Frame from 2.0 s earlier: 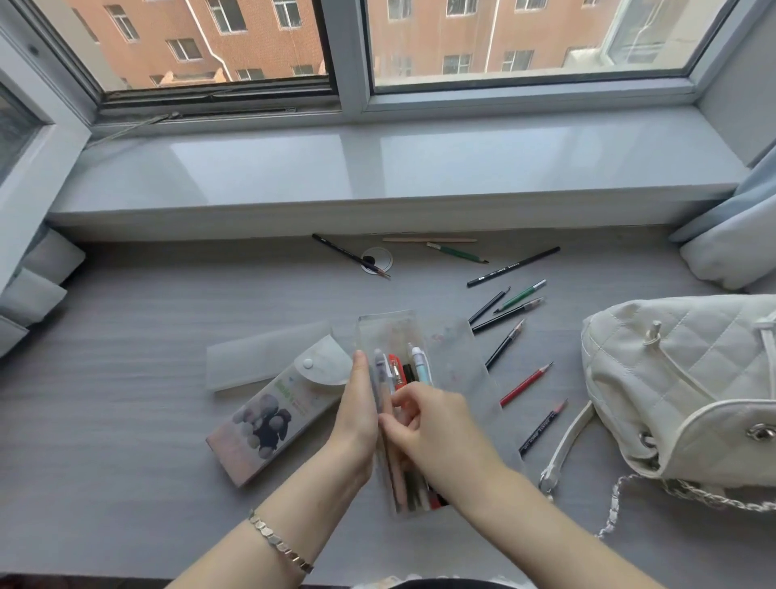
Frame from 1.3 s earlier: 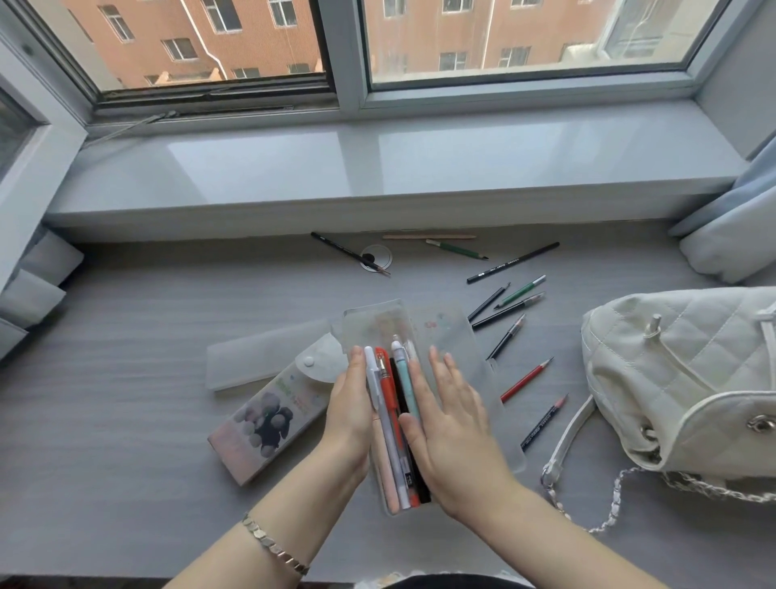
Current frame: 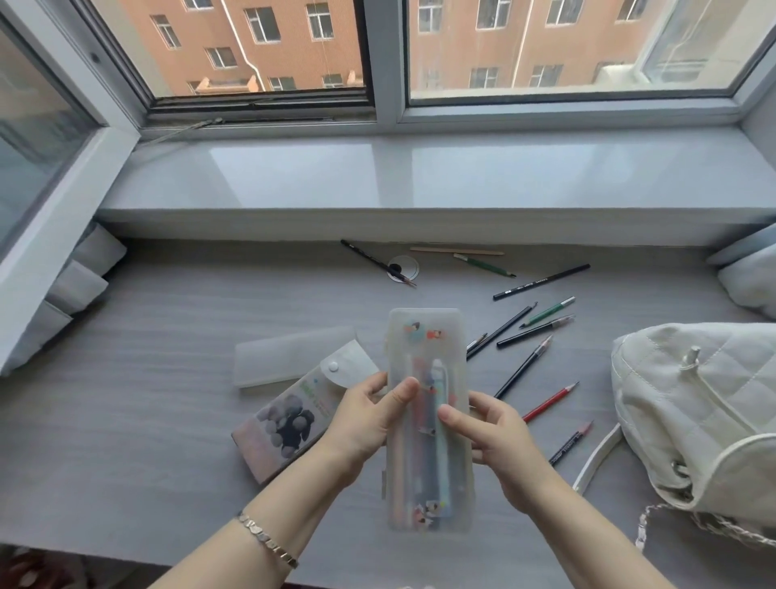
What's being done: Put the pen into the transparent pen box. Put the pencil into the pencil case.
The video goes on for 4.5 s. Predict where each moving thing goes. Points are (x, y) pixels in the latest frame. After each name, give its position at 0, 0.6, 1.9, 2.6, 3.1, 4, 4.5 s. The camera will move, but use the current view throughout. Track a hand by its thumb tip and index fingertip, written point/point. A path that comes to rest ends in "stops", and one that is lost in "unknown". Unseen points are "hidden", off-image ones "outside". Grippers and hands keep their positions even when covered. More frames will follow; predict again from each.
clear pen box with stickers: (428, 419) (395, 388) (203, 408) stops
frosted plastic pencil case: (291, 356) (291, 356) (320, 295) (467, 380) (453, 391) (424, 402) (433, 420)
dark pencil with pink tip: (570, 444) (570, 444) (570, 444) (570, 444) (570, 444) (547, 470) (536, 434)
red pencil: (549, 403) (549, 403) (549, 403) (549, 403) (549, 403) (549, 403) (554, 422)
left hand: (422, 383)/(428, 375) (438, 407)/(377, 351) (336, 314)/(304, 287) (441, 420)/(437, 347) (419, 380)/(446, 325) (411, 377)/(416, 386) (424, 389)/(425, 404)
right hand: (432, 413)/(426, 399) (401, 390)/(409, 382) (442, 378)/(429, 377) (451, 430)/(448, 370) (446, 385)/(426, 400) (570, 439)/(574, 418) (549, 397)/(560, 385)

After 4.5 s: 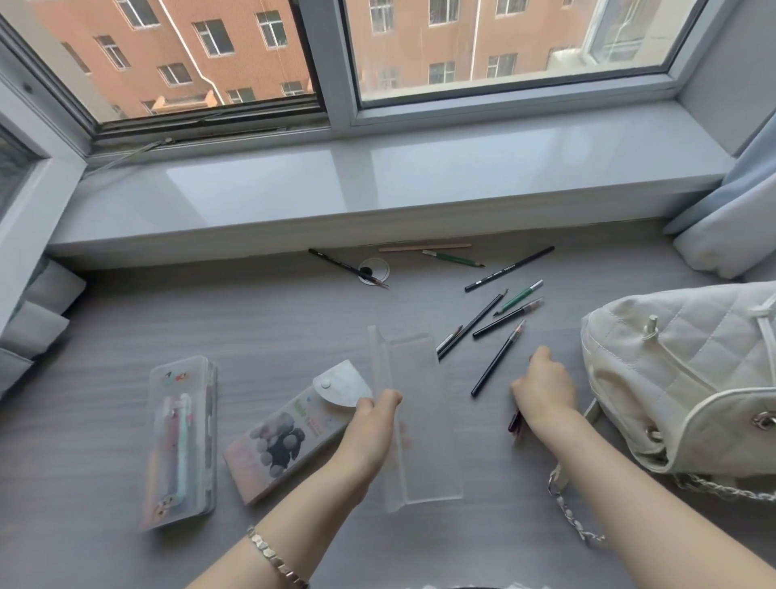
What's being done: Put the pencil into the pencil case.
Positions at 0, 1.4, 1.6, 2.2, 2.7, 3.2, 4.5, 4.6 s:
frosted plastic pencil case: (416, 419) (411, 367) (412, 370) (417, 358) (392, 363) (382, 372) (394, 384) (393, 379)
dark pencil with pink tip: (518, 419) (401, 376) (402, 380) (408, 369) hidden hidden hidden hidden
red pencil: (526, 407) (403, 362) (406, 370) (411, 355) (386, 364) (371, 377) (400, 412) hidden
black pencil with silver collar: (497, 359) (516, 333) (493, 328) (421, 349) (389, 357) (375, 370) hidden hidden
glossy black pencil: (507, 318) (537, 339) (513, 343) hidden hidden hidden hidden hidden
green pencil with white end: (519, 298) (519, 298) (519, 298) (513, 302) (487, 313) hidden hidden (409, 368)
slim black pencil: (473, 324) (473, 324) (473, 324) (473, 324) (473, 324) (452, 316) (406, 364) (404, 354)
silver mechanical pencil: (449, 340) (449, 340) (449, 340) (449, 340) (449, 340) (447, 337) (409, 367) (410, 361)
left hand: (401, 390)/(406, 404) (402, 333)/(400, 359) (398, 339)/(392, 362) (400, 328)/(396, 348) (377, 331)/(373, 358) (378, 335)/(376, 361) (396, 344)/(373, 376) (393, 344)/(379, 372)
right hand: (528, 381)/(537, 368) (513, 312)/(524, 315) (496, 310)/(497, 322) (518, 296)/(505, 285) (475, 313)/(486, 313) (467, 344)/(481, 320) (412, 375)/(416, 383) (409, 373)/(413, 352)

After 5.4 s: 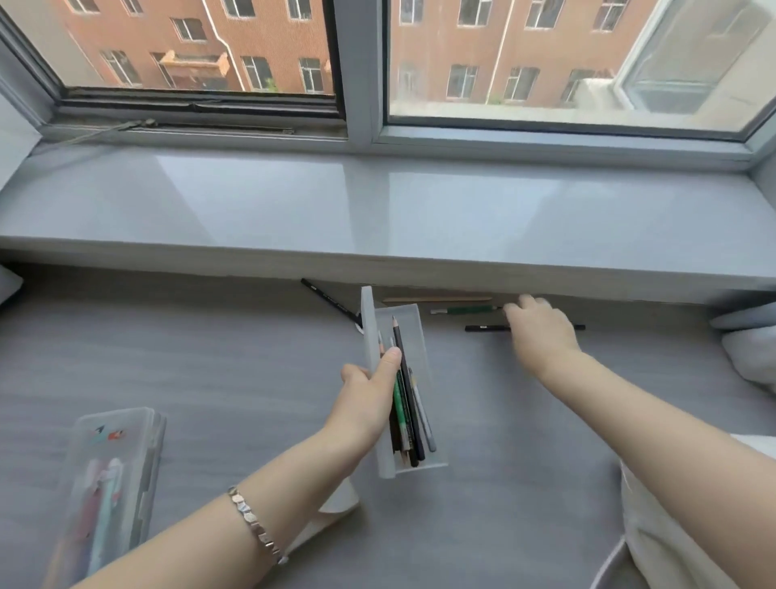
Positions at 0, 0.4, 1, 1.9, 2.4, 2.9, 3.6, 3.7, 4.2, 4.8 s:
frosted plastic pencil case: (403, 385) (388, 365) (373, 430) (369, 405) (315, 379) (294, 404) (393, 529) (403, 542) (425, 557) (419, 485)
green pencil with white end: (400, 407) (384, 386) (371, 449) (367, 417) (316, 393) (295, 418) (389, 531) (396, 543) (418, 549) (403, 539)
slim black pencil: (407, 389) (393, 370) (383, 441) (379, 413) (323, 380) (303, 410) (406, 536) (414, 550) hidden hidden
silver mechanical pencil: (422, 413) (402, 379) (390, 482) (376, 442) (309, 397) (286, 438) hidden hidden hidden hidden
black pencil with white lettering: (524, 328) (499, 316) (442, 412) (392, 411) (337, 382) (317, 407) (422, 530) (429, 543) hidden hidden
short dark green pencil: (468, 310) (465, 308) (420, 396) (395, 391) (337, 361) (317, 384) (428, 507) (436, 520) (446, 515) (463, 506)
plain wooden pencil: (438, 300) (438, 300) (438, 300) (431, 299) (371, 293) (401, 320) (570, 458) (564, 452) (450, 498) (432, 451)
black pencil with reddish tip: (339, 307) (339, 307) (339, 307) (339, 307) (339, 307) (408, 336) (566, 435) (566, 434) (444, 505) (425, 456)
left hand: (389, 343)/(374, 372) (372, 328)/(358, 356) (367, 376)/(351, 401) (367, 359)/(350, 386) (315, 337)/(302, 367) (288, 355)/(276, 381) (384, 447)/(365, 473) (392, 458)/(373, 485) (407, 471)/(386, 474) (435, 496)/(396, 475)
right hand: (528, 330)/(513, 313) (487, 319)/(471, 305) (410, 409)/(406, 418) (455, 302)/(436, 292) (362, 297)/(360, 282) (387, 329)/(369, 324) (524, 435)/(494, 483) (516, 454)/(496, 497) (405, 551)/(443, 552) (478, 487)/(423, 470)

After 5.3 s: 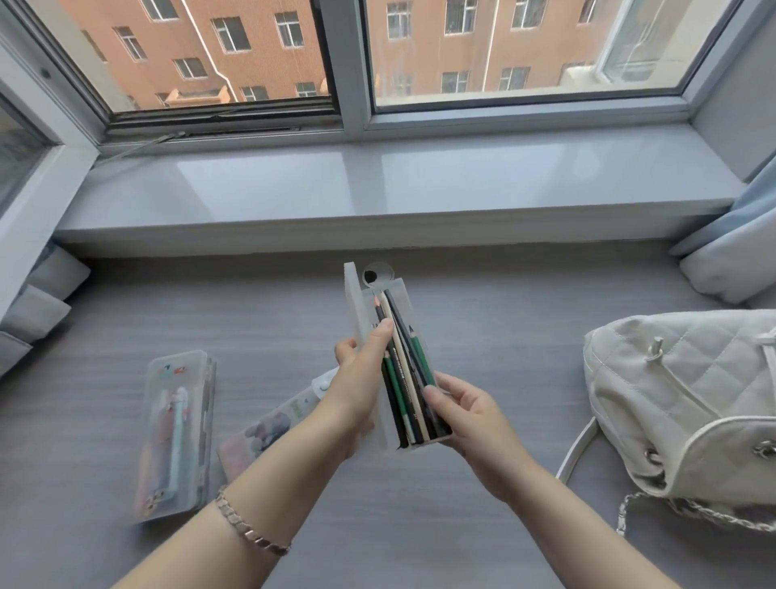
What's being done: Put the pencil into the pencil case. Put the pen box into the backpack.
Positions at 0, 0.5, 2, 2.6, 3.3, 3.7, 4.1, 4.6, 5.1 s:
frosted plastic pencil case: (398, 362) (413, 367) (252, 394) stops
white quilted backpack: (689, 403) (689, 403) (742, 410) (661, 395) (451, 395) (452, 400) (453, 403) (462, 407) (464, 406)
left hand: (392, 312)/(375, 334) (453, 421)/(363, 332) (545, 381)/(534, 370) (598, 384)/(596, 363) (424, 404)/(409, 422) (429, 407)/(425, 426) (427, 392)/(425, 433) (417, 475)/(437, 405) (405, 478)/(433, 399)
right hand: (420, 387)/(400, 376) (423, 388)/(401, 405) (630, 367)/(647, 370) (601, 342)/(666, 372) (448, 426)/(464, 417) (454, 424)/(454, 430) (463, 431)/(457, 392) (463, 433)/(492, 421) (455, 400)/(497, 395)

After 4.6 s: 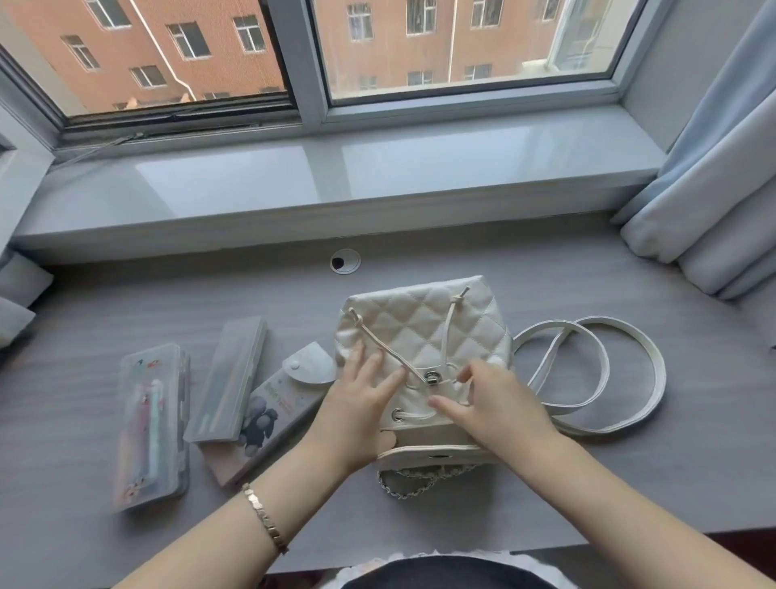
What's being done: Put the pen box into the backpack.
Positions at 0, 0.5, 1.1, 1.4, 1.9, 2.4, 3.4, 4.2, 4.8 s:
clear pen box with stickers: (153, 425) (153, 425) (153, 425) (153, 425) (153, 425) (153, 425) (386, 256) (401, 340) (457, 360)
white quilted backpack: (424, 368) (426, 367) (413, 366) (428, 344) (418, 362) (429, 362) (436, 385) (444, 373) (453, 394)
left hand: (387, 435)/(403, 371) (377, 440)/(399, 366) (372, 380)/(398, 338) (398, 292)/(393, 307) (341, 266)/(336, 279) (295, 305)/(284, 290) (425, 261)/(366, 187) (316, 358)/(362, 311) (352, 370)/(382, 314)
right hand: (425, 389)/(453, 379) (415, 360)/(452, 351) (410, 281)/(439, 223) (408, 367)/(411, 342) (458, 371)/(441, 378) (406, 289)/(398, 262) (383, 244)/(373, 261) (415, 352)/(415, 314) (385, 382)/(386, 348)

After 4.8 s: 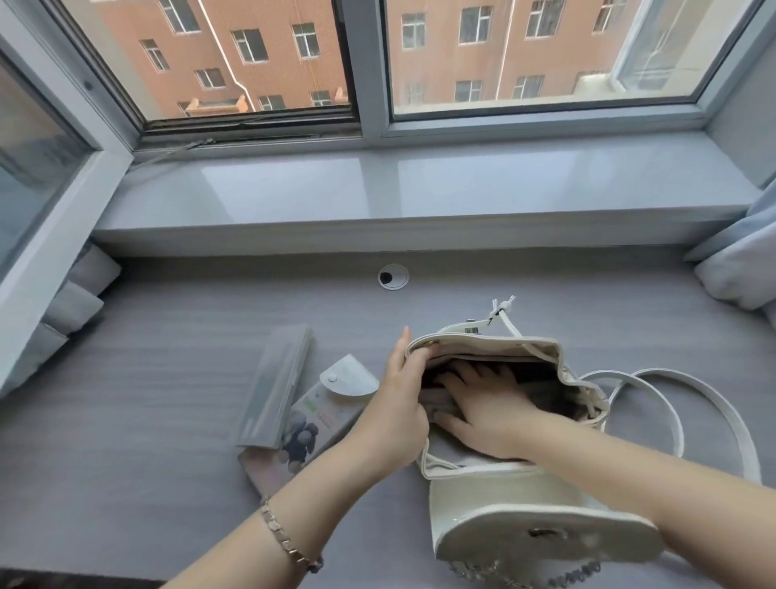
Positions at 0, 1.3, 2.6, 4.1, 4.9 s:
frosted plastic pencil case: (274, 386) (506, 333) (472, 414) hidden hidden
printed pen case with snap flap: (309, 425) (309, 425) (309, 425) (431, 396) (472, 416)
white quilted backpack: (509, 437) (520, 430) (525, 441) (554, 476) (554, 476)
left hand: (402, 397)/(436, 341) (430, 366)/(420, 373) (413, 419)/(454, 350) (456, 423)/(456, 315) (476, 422)/(499, 346)
right hand: (432, 411)/(433, 374) (495, 327)/(491, 311) (440, 367)/(438, 365) (540, 350)/(524, 287) (532, 413)/(534, 405)

